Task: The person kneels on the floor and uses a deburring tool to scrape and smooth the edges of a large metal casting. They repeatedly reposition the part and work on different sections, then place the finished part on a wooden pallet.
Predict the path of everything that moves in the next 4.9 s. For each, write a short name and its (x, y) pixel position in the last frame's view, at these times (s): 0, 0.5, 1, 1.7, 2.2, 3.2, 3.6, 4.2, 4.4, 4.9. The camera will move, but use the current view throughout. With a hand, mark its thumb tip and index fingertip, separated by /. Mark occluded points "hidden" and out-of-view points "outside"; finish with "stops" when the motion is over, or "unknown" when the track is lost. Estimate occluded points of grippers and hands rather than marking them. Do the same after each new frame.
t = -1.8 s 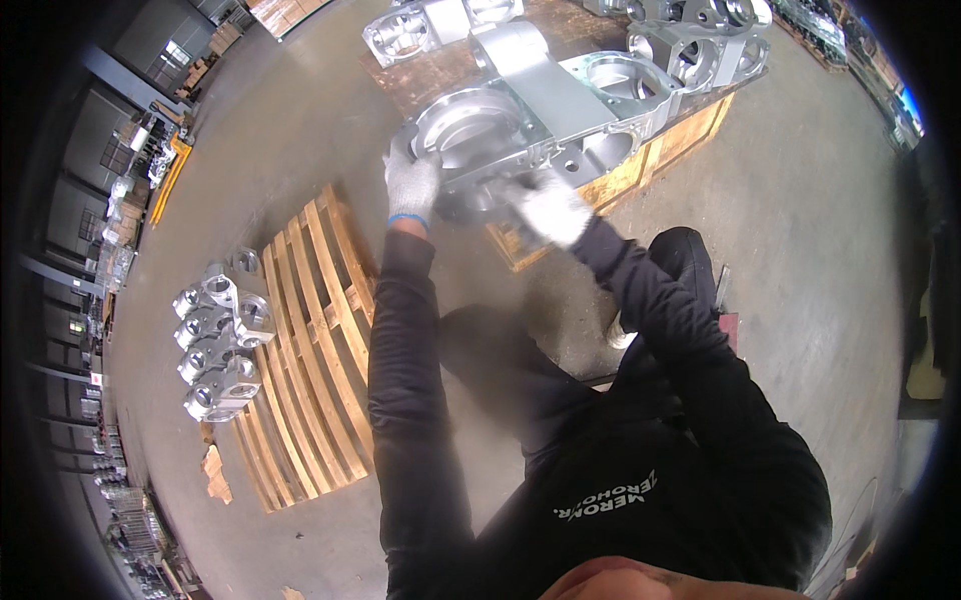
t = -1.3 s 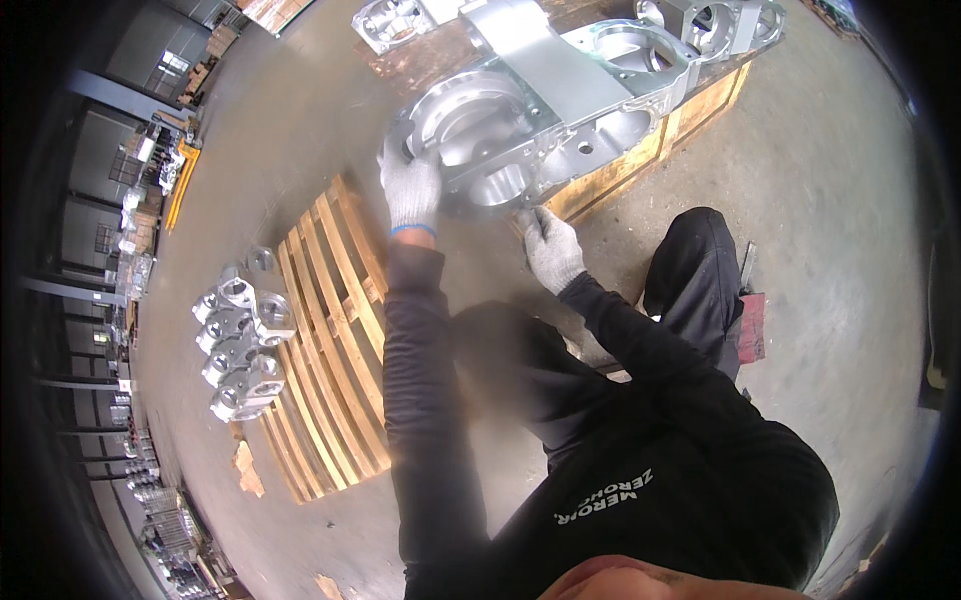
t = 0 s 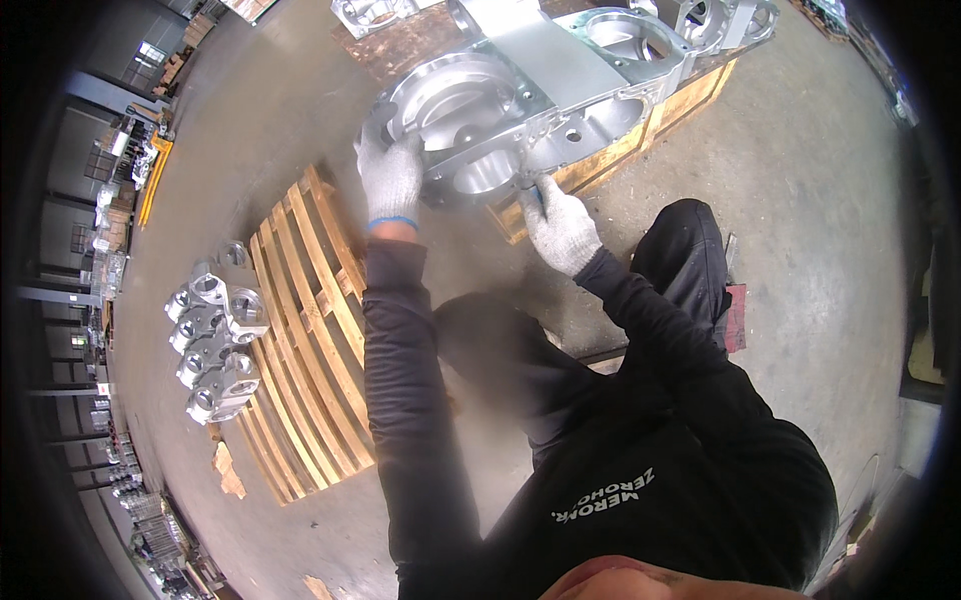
large silver metal casting: (550, 90) (549, 83) (544, 91) (553, 67) (540, 81) (544, 82) (548, 77) (547, 81) (547, 84) (547, 88)
dark-handled deburring tool: (535, 192) (485, 208) (541, 171) (544, 57) (500, 36) (587, 105) (677, 33) (662, 26) (659, 33) (675, 47)
left hand: (410, 136)/(393, 112) (413, 131)/(395, 112) (406, 131)/(388, 115) (516, 151)/(467, 135) (519, 153)/(482, 137) (509, 149)/(477, 132) (502, 151)/(473, 136) (491, 161)/(447, 136) (489, 162)/(445, 140) (473, 169)/(444, 138)
right hand: (526, 197)/(534, 183) (469, 215)/(481, 215) (528, 176)/(525, 166) (536, 58)/(527, 36) (495, 39)/(491, 33) (590, 123)/(583, 102) (667, 34)/(658, 20) (653, 26)/(649, 21) (657, 33)/(646, 23) (671, 51)/(654, 34)

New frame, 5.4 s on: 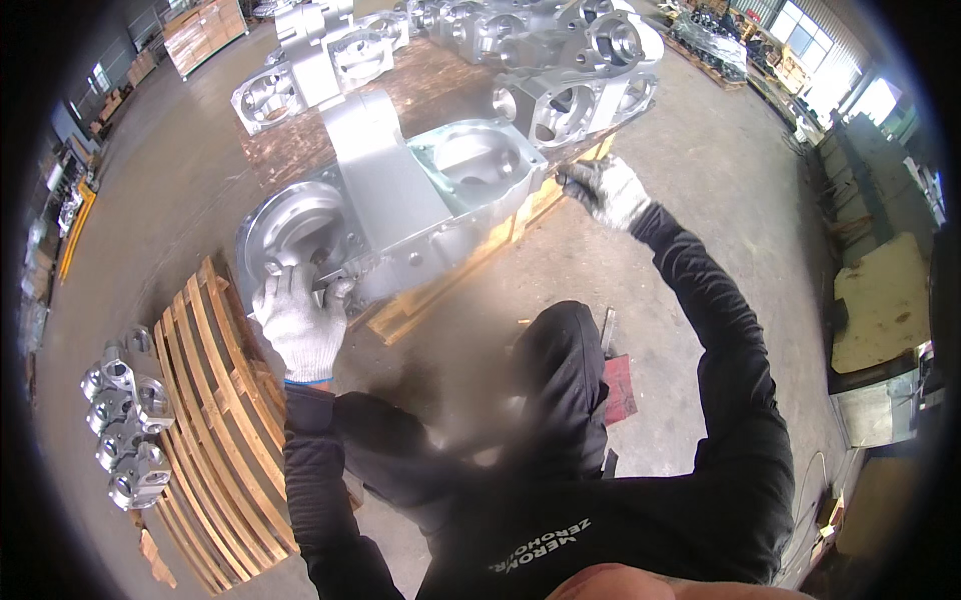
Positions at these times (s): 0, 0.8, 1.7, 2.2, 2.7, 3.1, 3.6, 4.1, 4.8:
dark-handled deburring tool: (574, 180) (552, 175) (536, 181) (512, 208) (484, 231) (478, 231) (455, 243) (403, 267) (405, 261)
left hand: (340, 280)/(311, 267) (349, 274)/(320, 265) (352, 275)/(324, 265) (356, 268)/(323, 261) (360, 267)/(328, 262) (359, 268)/(325, 261) (359, 269)/(324, 259) (355, 266)/(325, 262) (339, 272)/(319, 261)
right hand: (568, 183)/(558, 166) (548, 172)/(554, 165) (532, 177)/(543, 179) (503, 209)/(515, 207) (464, 231)/(471, 211) (465, 232)/(470, 211) (446, 240)/(458, 223) (384, 266)/(394, 253) (397, 269)/(406, 245)

